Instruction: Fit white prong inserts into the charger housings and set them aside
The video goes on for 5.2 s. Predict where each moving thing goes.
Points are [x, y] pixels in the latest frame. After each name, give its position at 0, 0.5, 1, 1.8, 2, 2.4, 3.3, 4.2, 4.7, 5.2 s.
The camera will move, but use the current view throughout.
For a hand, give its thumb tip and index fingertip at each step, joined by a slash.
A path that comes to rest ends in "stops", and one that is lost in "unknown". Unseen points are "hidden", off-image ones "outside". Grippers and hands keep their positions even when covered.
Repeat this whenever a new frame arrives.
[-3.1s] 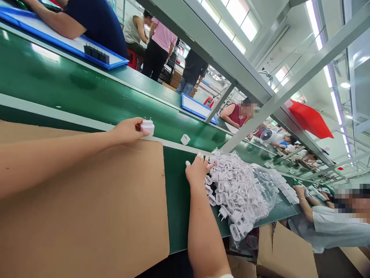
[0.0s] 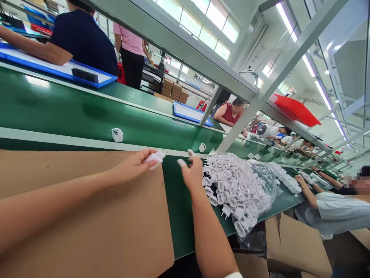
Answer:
white charger housing: [153, 160] [144, 137] [15, 118] stops
white prong insert: [160, 155] [145, 130] [98, 124] [98, 124] [98, 124] [98, 124] [98, 124] [98, 124] hidden hidden
white charger housing: [117, 135] [117, 135] [112, 134] [131, 177] [124, 179] [129, 180] [112, 177] [148, 152] [136, 136] [136, 136]
white prong insert: hidden [193, 161] [171, 173] [107, 175] [106, 176] [111, 178] hidden [150, 146] [136, 131] [136, 131]
white charger housing: [202, 148] [202, 148] [202, 148] [202, 148] [202, 148] [202, 148] [202, 148] [202, 148] [180, 156] [152, 166]
white prong insert: hidden hidden hidden hidden hidden hidden hidden hidden [189, 163] [170, 169]
left hand: [161, 159]/[160, 153] [150, 132]/[142, 126] [130, 139]/[116, 133] [154, 182]/[150, 183] [153, 182]/[147, 184] [154, 182]/[150, 182] [151, 176]/[154, 165] [154, 155]/[151, 149] [142, 130]/[133, 122] unknown
right hand: [179, 160]/[184, 154] [191, 163]/[189, 158] [164, 164]/[171, 159] [161, 180]/[149, 172] [162, 179]/[149, 175] [161, 179]/[150, 175] [153, 181]/[155, 164] [197, 171]/[199, 166] [187, 162]/[188, 158] [166, 166]/[169, 164]

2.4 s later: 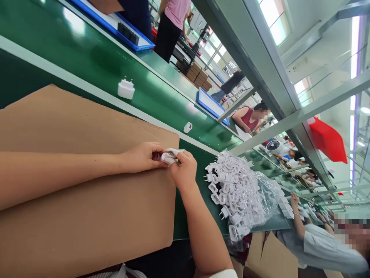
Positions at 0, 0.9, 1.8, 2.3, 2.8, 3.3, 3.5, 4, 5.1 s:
white charger housing: [165, 158] [189, 159] [188, 137] [183, 117] stops
white prong insert: [171, 156] hidden [192, 132] [187, 112] stops
white charger housing: [188, 127] [188, 127] [188, 127] [183, 135] [176, 144] [167, 157] [164, 155] [159, 156] [174, 141]
white prong insert: hidden hidden hidden [211, 158] [204, 160] [173, 157] [171, 155] [166, 155] [176, 136]
left hand: [170, 164]/[163, 162] [175, 158]/[174, 148] [173, 137]/[170, 130] [168, 109]/[161, 98] unknown
right hand: [173, 163]/[164, 155] [169, 162]/[175, 147] [206, 166]/[209, 161] [201, 154]/[201, 151] [186, 153]/[186, 151] [174, 161]/[170, 154] [175, 162]/[168, 153] [175, 163]/[165, 154] [196, 153]/[199, 148]

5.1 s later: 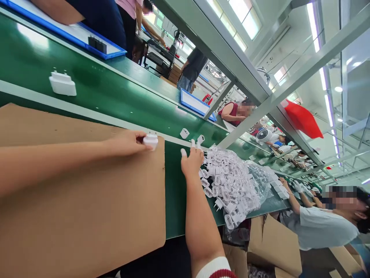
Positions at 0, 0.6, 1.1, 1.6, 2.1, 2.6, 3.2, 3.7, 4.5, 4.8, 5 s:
white charger housing: [150, 141] outside stops
white prong insert: [151, 136] outside stops
white charger housing: [184, 134] [184, 134] [177, 132] [136, 161] [109, 159] [107, 160] [115, 164] [146, 158] [149, 120] stops
white prong insert: hidden [188, 148] [188, 151] [156, 160] [124, 157] [119, 158] [121, 160] [149, 155] [147, 113] stops
white charger housing: [201, 140] [201, 140] [201, 140] [201, 140] [201, 140] [201, 140] [201, 140] [201, 140] [170, 151] [154, 157] [142, 161]
white prong insert: hidden hidden hidden hidden hidden hidden hidden hidden [184, 150] [176, 152] [169, 156]
left hand: [154, 148]/[149, 143] [165, 119]/[154, 104] [171, 137]/[169, 133] [151, 171]/[147, 168] [151, 171]/[144, 172] [151, 171]/[140, 173] [151, 171]/[140, 173] [155, 162]/[155, 159] unknown
right hand: [183, 152]/[186, 146] [184, 151]/[184, 144] [179, 149]/[180, 146] [159, 159]/[162, 155] [157, 164]/[153, 159] [160, 169]/[151, 164] [162, 167]/[152, 168] [166, 154]/[172, 146] [185, 152]/[182, 148] [177, 151]/[178, 147] [168, 154]/[168, 151]

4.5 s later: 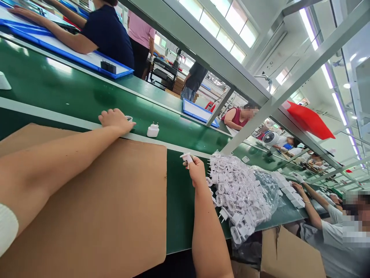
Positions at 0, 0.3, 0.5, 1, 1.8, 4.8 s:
white charger housing: [167, 158] [154, 166] [144, 172] [134, 173] [136, 175] [40, 110]
white prong insert: [186, 158] [176, 160] [167, 165] [148, 172] [148, 172] [38, 102]
right hand: [187, 160]/[184, 156] [178, 159]/[179, 155] [169, 163]/[169, 160] [161, 176]/[151, 169] [156, 178]/[152, 170] [185, 159]/[189, 159]

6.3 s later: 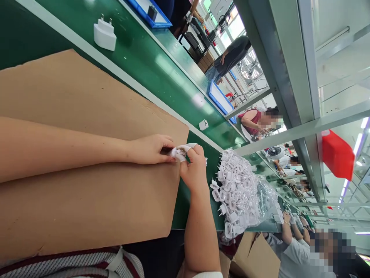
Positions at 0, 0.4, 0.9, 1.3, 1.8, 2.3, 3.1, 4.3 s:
white charger housing: [175, 153] [174, 154] [188, 156] [184, 126] [179, 93] stops
white prong insert: [182, 152] [179, 151] [194, 152] [192, 124] [189, 89] [189, 89] [189, 89] hidden
white charger housing: [203, 124] [203, 124] [203, 124] [203, 124] [198, 113] [187, 157] [174, 154] [171, 154]
white prong insert: hidden hidden hidden [204, 158] [201, 152] [197, 154] [179, 154] [179, 153]
left hand: [177, 160]/[168, 159] [176, 160]/[171, 158] [181, 155]/[181, 146] unknown
right hand: [184, 159]/[176, 151] [185, 157]/[176, 154] [192, 154]/[202, 141] [200, 156]/[204, 153] [202, 147]/[200, 146] [195, 154]/[194, 148] [180, 156]/[176, 150] [181, 155]/[177, 152]

